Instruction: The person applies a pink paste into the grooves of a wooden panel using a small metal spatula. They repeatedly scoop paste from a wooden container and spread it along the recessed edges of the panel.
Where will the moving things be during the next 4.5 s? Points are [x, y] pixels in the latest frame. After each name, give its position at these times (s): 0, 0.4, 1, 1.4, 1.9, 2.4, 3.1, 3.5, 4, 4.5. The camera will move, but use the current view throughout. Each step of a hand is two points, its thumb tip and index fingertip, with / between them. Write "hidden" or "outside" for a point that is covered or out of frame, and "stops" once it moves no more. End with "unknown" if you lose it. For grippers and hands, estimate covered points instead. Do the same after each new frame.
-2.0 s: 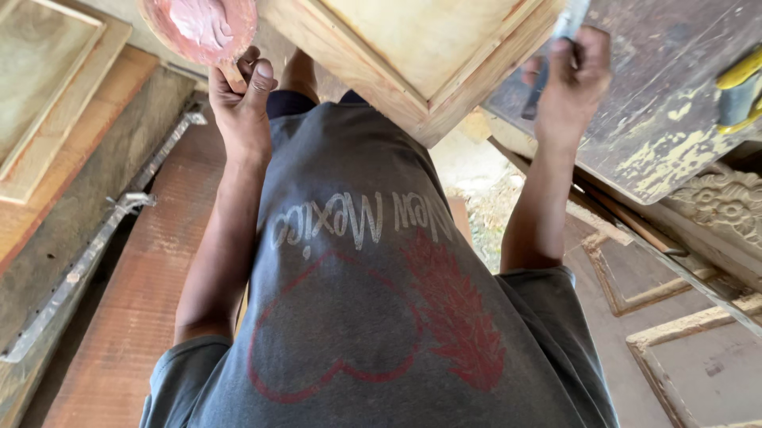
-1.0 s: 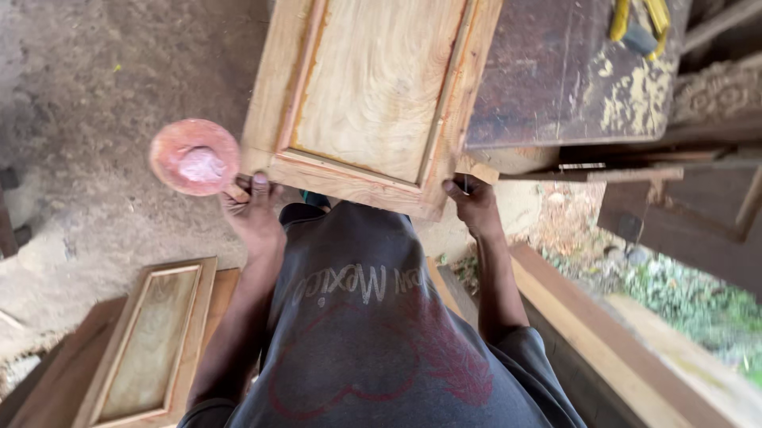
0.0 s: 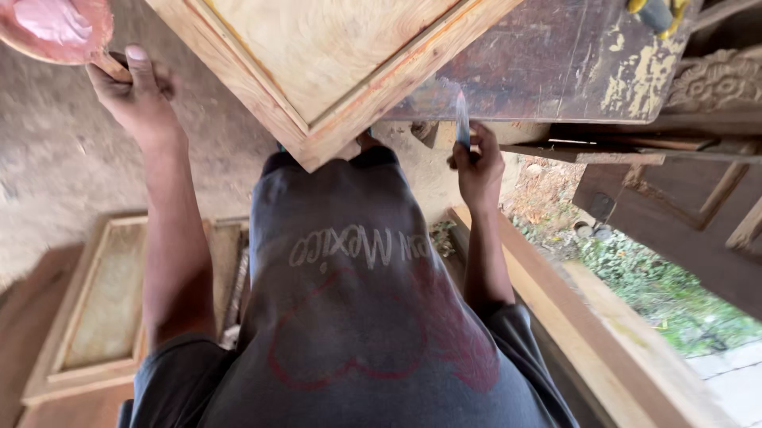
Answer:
wooden scoop of pink paste: [54, 24] [193, 133] [221, 141] [171, 176] [210, 185] [234, 198] [237, 194] stops
small metal spatula: [463, 128] [357, 91] [255, 154] [285, 98] [283, 69] [268, 66] [260, 71] [272, 77] [277, 76] hidden
large light wooden framed panel: [327, 42] outside stops
left hand: [140, 53]/[128, 53] [234, 168]/[235, 174] [261, 183]/[251, 183] [222, 193]/[218, 192] [235, 187]/[232, 186] [247, 193]/[246, 193] [251, 190]/[249, 189] stops
right hand: [460, 146]/[468, 127] [377, 104]/[366, 88] [287, 155]/[264, 149] [307, 94]/[288, 91] [291, 70]/[281, 81] [272, 67]/[269, 79] [262, 68]/[260, 76] [275, 82]/[272, 95] [277, 78]/[272, 93] [252, 43]/[249, 60]

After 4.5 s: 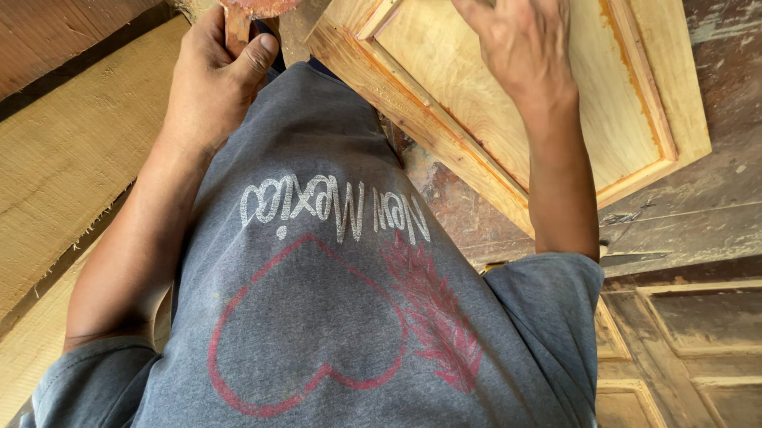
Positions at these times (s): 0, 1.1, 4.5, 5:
wooden scoop of pink paste: [252, 8] outside outside outside
small metal spatula: hidden [596, 41] [438, 29] [452, 35]
left hand: [274, 36]/[267, 28] [283, 27]/[275, 14] [267, 4]/outside [263, 3]/outside
right hand: outside [517, 29]/[494, 6] [483, 36]/[455, 27] unknown

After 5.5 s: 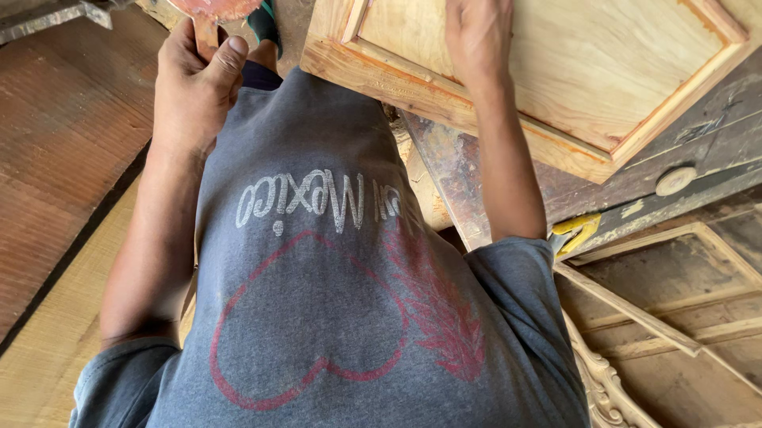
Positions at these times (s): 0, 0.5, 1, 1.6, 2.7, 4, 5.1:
wooden scoop of pink paste: [214, 10] [215, 11] outside outside outside outside outside
small metal spatula: [430, 11] [445, 11] [382, 41] [367, 42] [367, 40] [417, 23] outside
left hand: [242, 38]/[235, 33] [244, 39]/[236, 25] [270, 22]/[273, 48] [271, 15]/[268, 44] [266, 9]/[268, 28] [224, 1]/[239, 44] [225, 9]/[249, 52]

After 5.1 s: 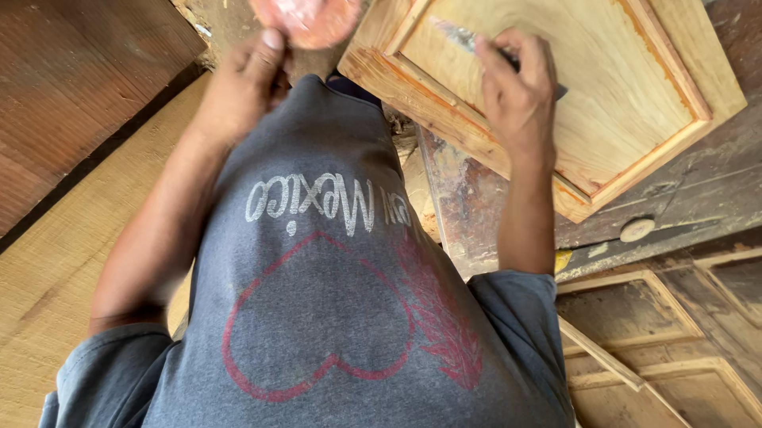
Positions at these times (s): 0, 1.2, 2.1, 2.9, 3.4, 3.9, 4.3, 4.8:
wooden scoop of pink paste: [305, 18] [296, 11] [274, 10] [278, 13] [275, 13] [272, 4] outside outside
small metal spatula: [494, 52] [445, 61] [461, 40] outside [455, 1] [447, 30] [442, 52] [540, 176]
left hand: [275, 35]/[288, 73] [270, 27]/[282, 67] [241, 17]/[264, 62] [247, 24]/[268, 67] [246, 23]/[268, 68] [241, 15]/[265, 58] [253, 7]/[271, 50] outside/[347, 8]
right hand: [480, 68]/[470, 49] [460, 65]/[449, 46] [466, 46]/[446, 41] [500, 5]/outside [481, 12]/[455, 11] unknown

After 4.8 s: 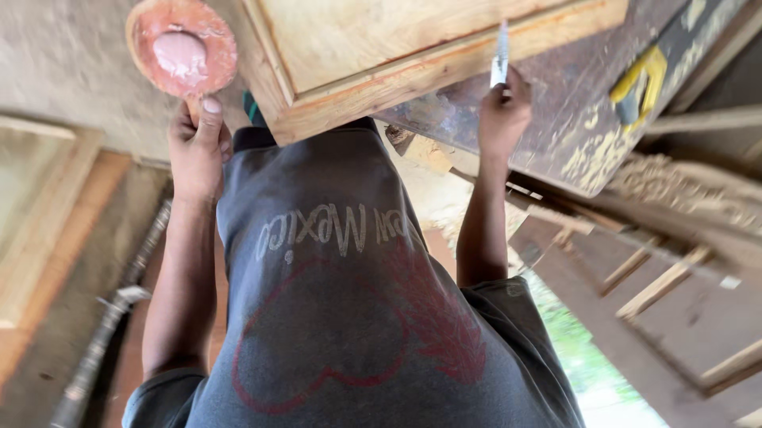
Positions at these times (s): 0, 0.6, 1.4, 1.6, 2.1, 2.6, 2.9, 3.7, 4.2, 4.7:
wooden scoop of pink paste: [182, 49] [262, 25] [317, 48] [323, 51] [335, 32] [315, 29] [311, 29] [309, 29] [300, 32] [299, 32]
small metal spatula: [501, 65] [475, 122] [377, 106] [370, 96] [443, 108] [447, 85] [448, 85] [445, 99] [442, 88] [362, 85]
left hand: [209, 99]/[216, 114] [276, 81]/[270, 85] [311, 105]/[299, 101] [315, 107]/[306, 93] [328, 96]/[318, 91] [317, 87]/[307, 88] [316, 87]/[308, 84] [314, 87]/[305, 87] [307, 86]/[296, 89] [301, 87]/[289, 82]
right hand: [501, 84]/[503, 63] [476, 138]/[483, 123] [392, 124]/[386, 104] [380, 117]/[374, 92] [445, 123]/[444, 106] [453, 108]/[451, 95] [449, 110]/[450, 93] [452, 108]/[446, 94] [453, 107]/[449, 87] [381, 111]/[379, 91]

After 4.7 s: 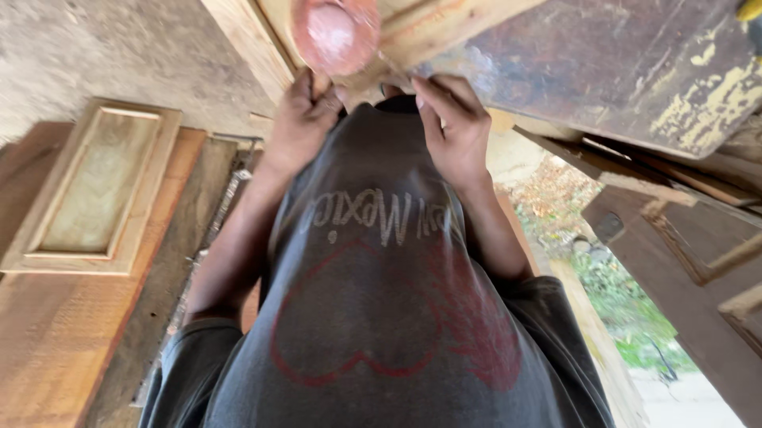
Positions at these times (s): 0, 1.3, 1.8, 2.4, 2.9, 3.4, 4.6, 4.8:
wooden scoop of pink paste: [336, 31] [375, 39] [375, 39] [378, 41] [371, 35] stops
small metal spatula: [405, 75] [491, 91] [497, 79] [474, 84] [497, 78] [504, 79] [520, 85] [515, 78]
left hand: [342, 88]/[332, 84] [365, 96]/[351, 91] [366, 97]/[352, 93] [369, 93]/[350, 94] stops
right hand: [428, 99]/[424, 79] [486, 111]/[492, 94] [494, 106]/[497, 89] [480, 106]/[478, 90] [495, 107]/[495, 87] [512, 96]/[506, 74] [525, 94]/[521, 70] [527, 83]/[525, 63]

